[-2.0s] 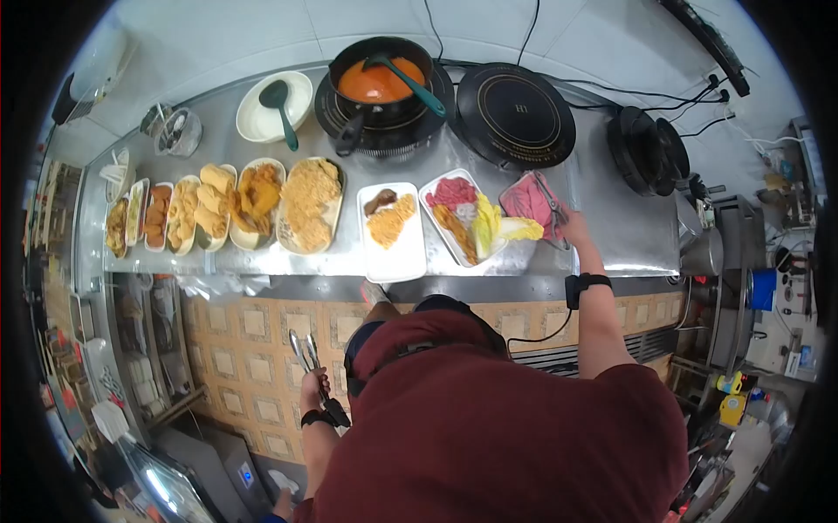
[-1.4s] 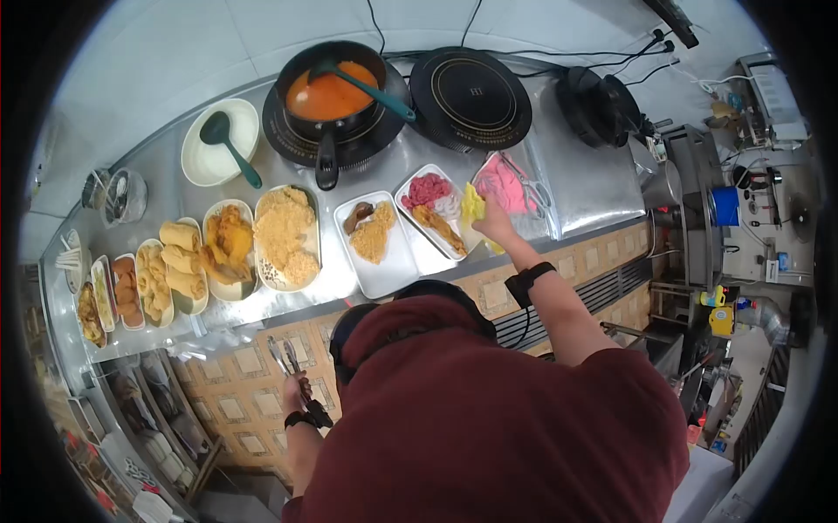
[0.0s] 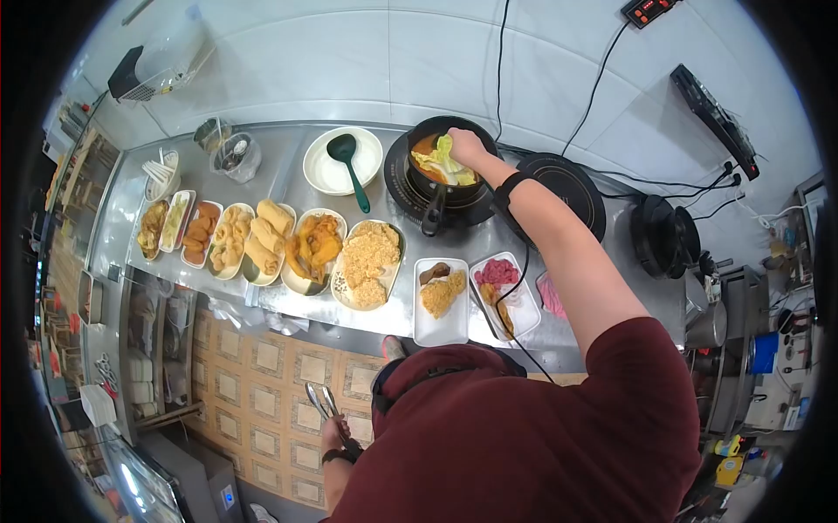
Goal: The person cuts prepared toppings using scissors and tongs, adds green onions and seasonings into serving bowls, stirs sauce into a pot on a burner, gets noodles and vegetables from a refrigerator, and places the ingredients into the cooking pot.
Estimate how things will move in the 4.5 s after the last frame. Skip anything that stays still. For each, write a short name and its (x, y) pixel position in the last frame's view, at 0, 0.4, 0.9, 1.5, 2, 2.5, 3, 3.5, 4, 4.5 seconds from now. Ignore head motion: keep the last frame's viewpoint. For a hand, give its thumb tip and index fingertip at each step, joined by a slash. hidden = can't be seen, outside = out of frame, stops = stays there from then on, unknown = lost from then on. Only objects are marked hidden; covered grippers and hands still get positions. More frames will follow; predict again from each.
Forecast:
metal tongs: (326, 409) (320, 398) (354, 344) (418, 329) (412, 326) (426, 305) (426, 310) (423, 313) (418, 311) (422, 318)
gray-handled kitchen scissors: hidden hidden (582, 287) (582, 292) (599, 306) (498, 308) (497, 317) (496, 318) (490, 317) (482, 318)
left hand: (342, 415)/(339, 421) (336, 406)/(333, 412) (342, 345)/(356, 364) (422, 326)/(415, 341) (413, 338)/(399, 345) (433, 305)/(423, 318) (431, 310)/(426, 319) (428, 311)/(422, 322) (422, 305)/(419, 319) (426, 317)/(423, 327)
right hand: (454, 147)/(450, 135) (462, 156)/(454, 139) (577, 307)/(579, 299) (582, 311)/(593, 295) (584, 308)/(591, 300) (486, 320)/(505, 306) (483, 319)/(497, 323) (483, 319)/(497, 334) (479, 318)/(487, 331) (479, 318)/(479, 335)

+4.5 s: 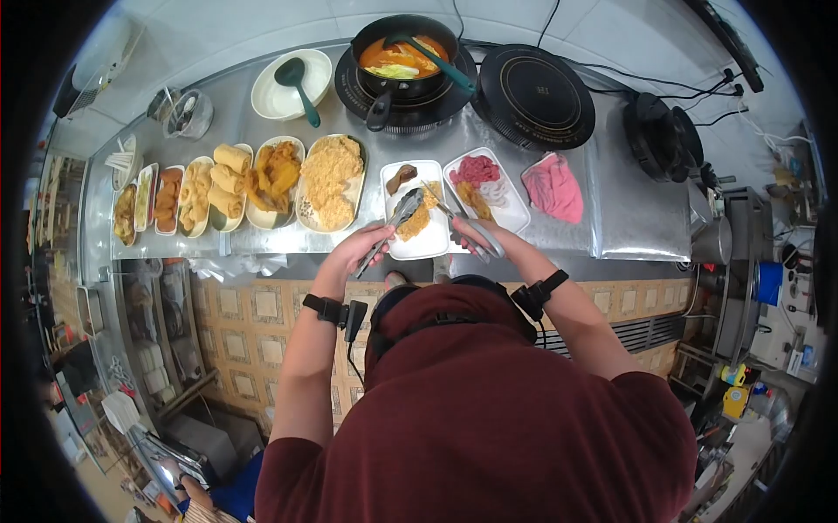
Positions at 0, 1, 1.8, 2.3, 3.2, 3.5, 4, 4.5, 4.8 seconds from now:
metal tongs: (390, 228) (377, 248) (385, 252) (391, 251) (379, 237) (392, 244) (380, 258) (371, 251) (372, 258)
gray-handled kitchen scissors: (457, 220) (467, 239) (463, 237) (462, 235) (443, 238) (440, 230) (453, 233) (457, 224) (455, 236)
breaded fried chicken cutlet: (414, 221) (414, 221) (412, 204) (423, 209) (401, 191) (411, 195) (419, 217) (408, 212) (417, 218)
left hand: (393, 225)/(393, 238) (378, 259)/(367, 269) (385, 249)/(386, 263) (388, 257)/(388, 264) (379, 246)/(382, 252) (395, 248)/(398, 257) (377, 261)/(380, 270) (367, 256)/(372, 265) (366, 260)/(372, 271)
right hand: (454, 220)/(460, 240) (457, 251)/(481, 248) (455, 239)/(464, 253) (457, 232)/(459, 249) (446, 228)/(442, 251) (437, 221)/(434, 247) (447, 236)/(449, 245) (453, 224)/(458, 244) (449, 244)/(455, 250)

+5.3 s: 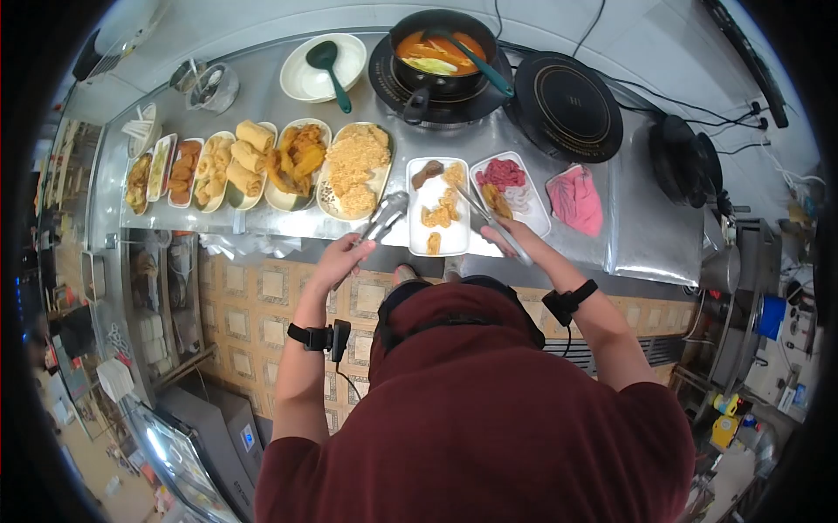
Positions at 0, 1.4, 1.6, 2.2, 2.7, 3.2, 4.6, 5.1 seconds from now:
metal tongs: (373, 230) (343, 244) (383, 246) (352, 238) (366, 213) (398, 185) (395, 54) (394, 53)
gray-handled kitchen scissors: (491, 222) (434, 225) (451, 219) (479, 219) (478, 212) (513, 179) (467, 91) (464, 89)
breaded fried chicken piece: (357, 200) (371, 188) (421, 195) (387, 197) (358, 184) hidden hidden hidden
dark brown piece of meat: (427, 173) (427, 173) (427, 173) (427, 173) (427, 173) (429, 163) (435, 46) (435, 43)
left hand: (371, 242)/(365, 240) (343, 256)/(346, 261) (382, 254)/(381, 261) (351, 250)/(348, 256) (368, 232)/(348, 224) (387, 207)/(375, 203) (386, 68)/(374, 66) (387, 66)/(374, 64)
right hand: (486, 231)/(493, 241) (430, 232)/(440, 240) (442, 214)/(445, 237) (472, 223)/(478, 238) (466, 207)/(484, 231) (503, 181)/(507, 192) (461, 62)/(454, 105) (460, 66)/(452, 108)

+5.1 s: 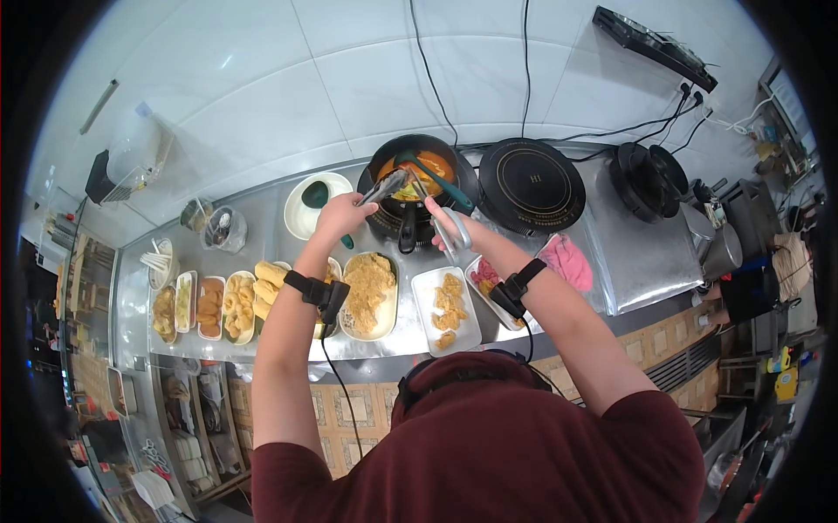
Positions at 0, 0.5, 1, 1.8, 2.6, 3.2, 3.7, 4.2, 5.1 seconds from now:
metal tongs: (377, 194) (380, 192) (381, 196) (388, 200) (343, 255) (424, 313) (431, 358) (449, 351) (496, 342)
gray-handled kitchen scissors: (439, 212) (441, 211) (441, 201) (443, 198) (530, 241) (552, 316) (566, 315) (562, 349) (569, 330)
long golden fried strip: (499, 299) (499, 299) (499, 299) (499, 299) (499, 299) (499, 299) (526, 281) (532, 296) (520, 297)
left hand: (374, 208)/(363, 205) (380, 198)/(378, 209) (381, 197)/(382, 211) (387, 198)/(391, 213) (334, 257)/(354, 271) (425, 329)/(413, 328) (429, 374)/(417, 368) (444, 374)/(439, 364) (488, 365)/(484, 361)
right hand: (430, 196)/(434, 229) (434, 191)/(432, 219) (433, 187)/(432, 215) (440, 183)/(433, 213) (526, 252)/(520, 251) (543, 339)/(558, 309) (572, 312)/(561, 327) (587, 341)/(547, 357) (574, 334)/(563, 338)

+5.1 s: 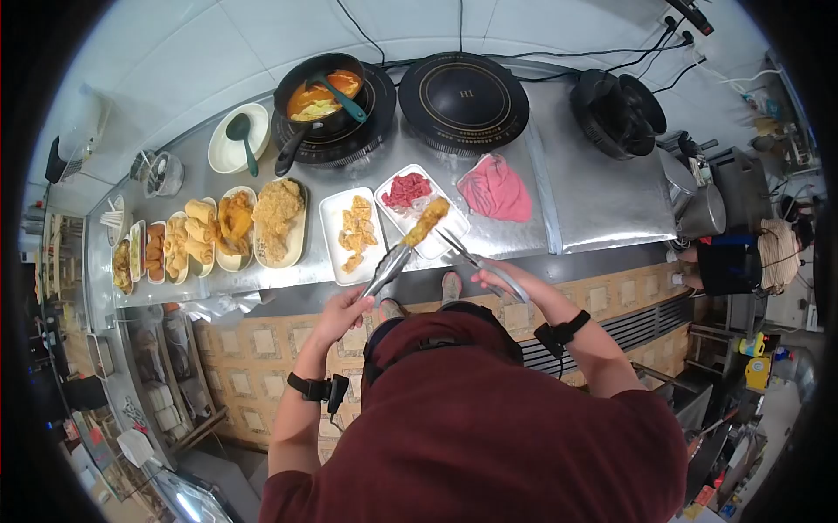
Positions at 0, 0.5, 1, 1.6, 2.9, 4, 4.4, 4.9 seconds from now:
metal tongs: (386, 272) (392, 286) (388, 280) (398, 267) (403, 259) (348, 269) (370, 257) hidden
gray-handled kitchen scissors: (481, 264) (470, 263) (471, 273) (466, 267) (471, 267) (548, 201) (551, 194) hidden
long golden fried strip: (426, 222) (430, 243) (424, 244) (437, 236) (438, 233) (435, 239) stops
left hand: (372, 298)/(374, 293) (379, 304)/(380, 307) (374, 298)/(373, 305) (387, 284)/(385, 288) (396, 283)/(383, 266) (348, 282)/(355, 290) (397, 296)/(378, 266) (348, 327)/(346, 310)
right hand: (482, 270)/(476, 273) (469, 256)/(465, 279) (472, 267)/(470, 284) (462, 262)/(463, 280) (462, 268)/(471, 282) (551, 211)/(557, 188) (455, 271)/(450, 208) (528, 216)/(559, 186)

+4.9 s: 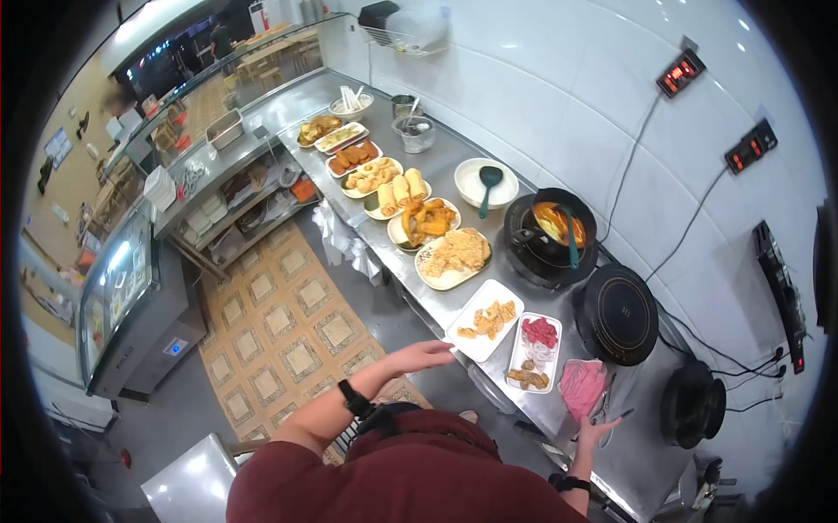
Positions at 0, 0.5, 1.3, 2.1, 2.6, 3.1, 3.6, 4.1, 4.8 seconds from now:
oval plate of fried eggs: (318, 129) (318, 129) (318, 129) (312, 127) (282, 111) (267, 110) stops
steel pan of tofu and meatballs: (225, 129) (225, 129) (225, 129) (225, 129) (224, 127) (217, 136) (201, 138) (202, 126) (202, 133)
left hand: (452, 357)/(453, 348) (250, 345)/(257, 343) (191, 221)/(195, 222) (201, 156)/(205, 158) (209, 135)/(209, 141) (210, 148)/(212, 149) (214, 141)/(215, 143) (211, 129)/(215, 132) (311, 140)/(316, 144)
right hand: (587, 418)/(623, 416) (553, 333)/(554, 328) (292, 155)/(291, 159) (305, 140)/(309, 137) (282, 118)/(287, 118) (273, 111)/(275, 111) (273, 101)/(277, 102) (278, 121)/(280, 124) (335, 172)/(337, 174)

